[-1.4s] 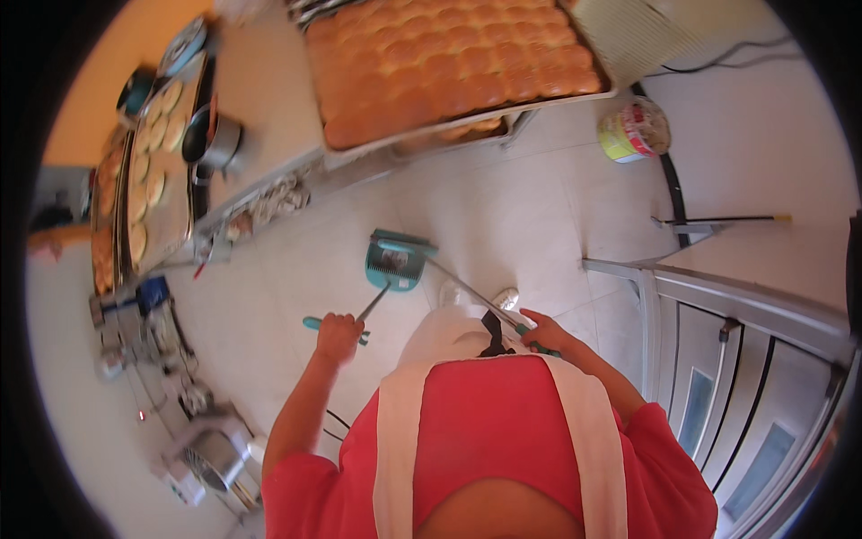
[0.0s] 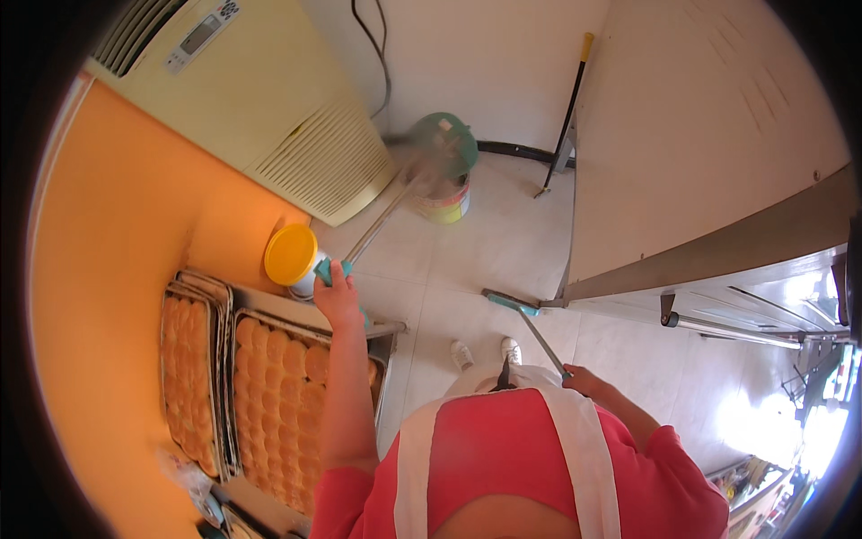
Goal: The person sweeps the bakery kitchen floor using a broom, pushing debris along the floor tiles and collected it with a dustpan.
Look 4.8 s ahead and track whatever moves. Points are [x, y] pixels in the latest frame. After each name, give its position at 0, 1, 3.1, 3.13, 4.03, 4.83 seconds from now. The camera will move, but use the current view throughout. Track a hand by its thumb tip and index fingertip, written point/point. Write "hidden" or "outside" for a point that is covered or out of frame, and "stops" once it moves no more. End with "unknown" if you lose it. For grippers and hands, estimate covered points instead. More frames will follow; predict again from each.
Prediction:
teal broom with metal handle: [541, 340] [537, 345] [530, 298] [529, 300] [502, 292] [525, 178]
teal long-handled dustpan: [424, 164] [421, 128] [501, 326] [501, 328] [482, 320] [497, 255]
left hand: [337, 260]/[343, 268] [330, 299]/[348, 304] [502, 307]/[486, 294] [505, 306]/[490, 292] [486, 301]/[490, 297] [333, 370]/[330, 360]
right hand: [563, 385]/[561, 372] [555, 393]/[553, 377] [526, 295]/[509, 278] [527, 295]/[509, 277] [509, 311]/[493, 274] [514, 164]/[534, 152]

